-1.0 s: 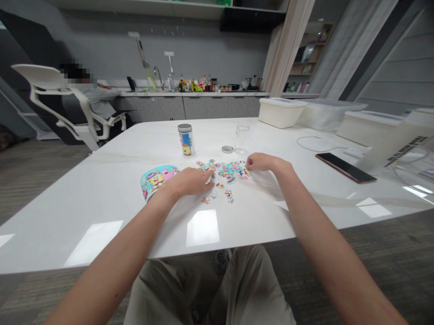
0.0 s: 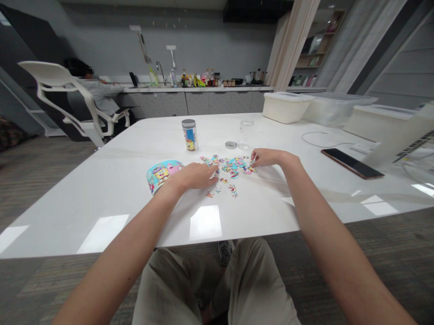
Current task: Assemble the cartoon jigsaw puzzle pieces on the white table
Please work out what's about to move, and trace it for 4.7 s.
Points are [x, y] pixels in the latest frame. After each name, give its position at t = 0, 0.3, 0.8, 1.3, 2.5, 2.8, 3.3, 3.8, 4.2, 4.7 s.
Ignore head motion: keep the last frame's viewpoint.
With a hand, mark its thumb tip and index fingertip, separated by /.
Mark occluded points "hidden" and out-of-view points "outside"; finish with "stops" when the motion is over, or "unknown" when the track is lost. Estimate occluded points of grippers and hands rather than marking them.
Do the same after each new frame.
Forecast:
small multicolored puzzle piece: [253, 162] [251, 155] [224, 162] stops
small patterned puzzle piece: [216, 173] [217, 172] [220, 164] stops
left hand: [217, 179]/[214, 174] [217, 179]/[215, 174] [222, 167]/[217, 164] [218, 162]/[217, 159] [222, 165]/[216, 163] [221, 166]/[216, 162] [219, 163]/[216, 162] [220, 162]/[218, 158] [220, 163]/[216, 161] [220, 164]/[217, 163]
right hand: [254, 167]/[252, 164] [251, 161]/[249, 160] [228, 166]/[224, 162] stops

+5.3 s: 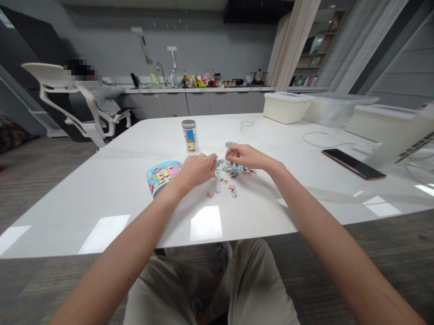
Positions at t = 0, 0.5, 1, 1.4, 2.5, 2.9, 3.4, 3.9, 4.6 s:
whitish patterned puzzle piece: [234, 195] [234, 195] [234, 195] [234, 195] [233, 200] [233, 201] [233, 204] [227, 206] [228, 203]
left hand: [213, 163]/[210, 165] [200, 168]/[197, 169] [211, 175]/[211, 175] [215, 176]/[215, 175] [232, 196]/[237, 193] [230, 201]/[227, 199] [229, 205]/[230, 202] [224, 207]/[224, 202] [215, 184]/[215, 183]
right hand: [229, 160]/[227, 161] [232, 162]/[231, 164] [231, 163]/[231, 165] [232, 163]/[231, 165] [232, 165]/[232, 167] [233, 166]/[233, 168] [233, 166]/[233, 168] [238, 161]/[237, 162] [241, 163]/[241, 163]

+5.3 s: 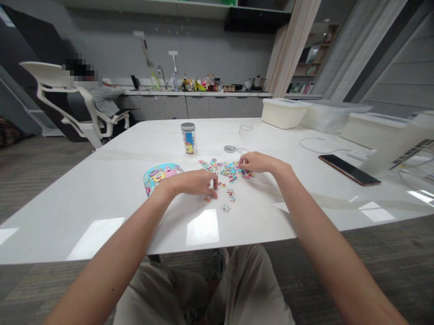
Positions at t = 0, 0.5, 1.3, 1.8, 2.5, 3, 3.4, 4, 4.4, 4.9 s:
curled cartoon reference picture: [161, 176] [161, 176] [161, 176] [161, 176] [166, 181] [163, 186] [173, 180] [184, 176] [180, 181] [169, 180]
left hand: [216, 197]/[215, 192] [223, 201]/[220, 194] [220, 196]/[217, 195] [220, 192]/[222, 192] [192, 170]/[185, 165] [175, 180]/[168, 172] [186, 172]/[179, 165] [194, 167]/[194, 161] [195, 169]/[193, 162] [182, 167]/[179, 163]
right hand: [239, 167]/[239, 167] [238, 167]/[239, 168] [239, 168]/[239, 168] [239, 167]/[239, 168] [238, 168]/[239, 168] [230, 163]/[228, 164] [201, 176]/[198, 165] [197, 177]/[196, 166] [196, 176]/[196, 170] [228, 159]/[221, 160]

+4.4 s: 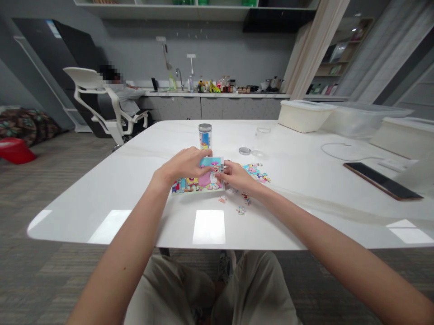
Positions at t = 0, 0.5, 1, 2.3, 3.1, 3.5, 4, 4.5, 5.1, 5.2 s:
curled cartoon reference picture: [199, 180] [188, 177] [186, 182] [189, 176] [193, 176] [195, 176] [189, 168] stops
left hand: [212, 168]/[209, 162] [199, 166]/[196, 162] [200, 174]/[195, 169] [202, 167]/[197, 165] [207, 173]/[206, 166] [204, 169]/[205, 165] [215, 169]/[218, 165] [215, 170]/[218, 167] stops
right hand: [213, 176]/[213, 170] [245, 160]/[237, 161] [252, 176]/[252, 176] [263, 166]/[262, 168] [261, 168]/[258, 167] [255, 170]/[252, 169] [259, 163]/[259, 165] [256, 167]/[254, 168] [255, 164]/[252, 166] [262, 164]/[259, 165]

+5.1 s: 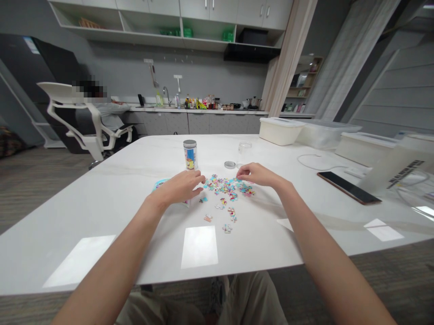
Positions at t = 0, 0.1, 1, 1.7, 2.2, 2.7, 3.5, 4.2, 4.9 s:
left hand: [202, 188]/[203, 185] [202, 188]/[203, 186] [216, 193]/[221, 194] [217, 197]/[219, 200] [217, 199]/[222, 196] [216, 199]/[220, 196] stops
right hand: [239, 179]/[238, 181] [247, 178]/[244, 179] [229, 187]/[227, 186] [231, 185]/[228, 185] [239, 173]/[236, 176] [254, 174]/[251, 176] [232, 188]/[228, 188] [256, 176]/[255, 175] [250, 177]/[247, 176]

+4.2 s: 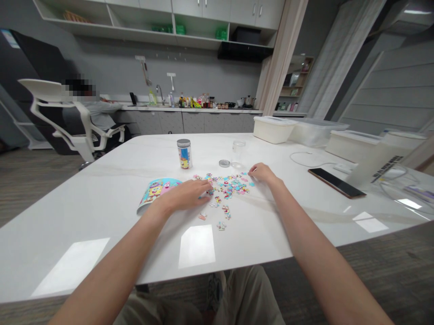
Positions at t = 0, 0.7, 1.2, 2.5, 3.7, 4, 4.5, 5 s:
blue and pink puzzle piece: hidden [242, 174] [228, 195] [226, 202] stops
left hand: [209, 198]/[212, 195] [209, 198]/[211, 195] [209, 198]/[211, 195] [220, 213]/[226, 217] [224, 217]/[230, 220] stops
right hand: [250, 174]/[250, 173] [244, 175]/[242, 174] [232, 195]/[227, 197] [227, 201]/[223, 202] [227, 206]/[223, 204] [227, 206]/[221, 203] [226, 207]/[222, 205] [228, 187]/[226, 190]

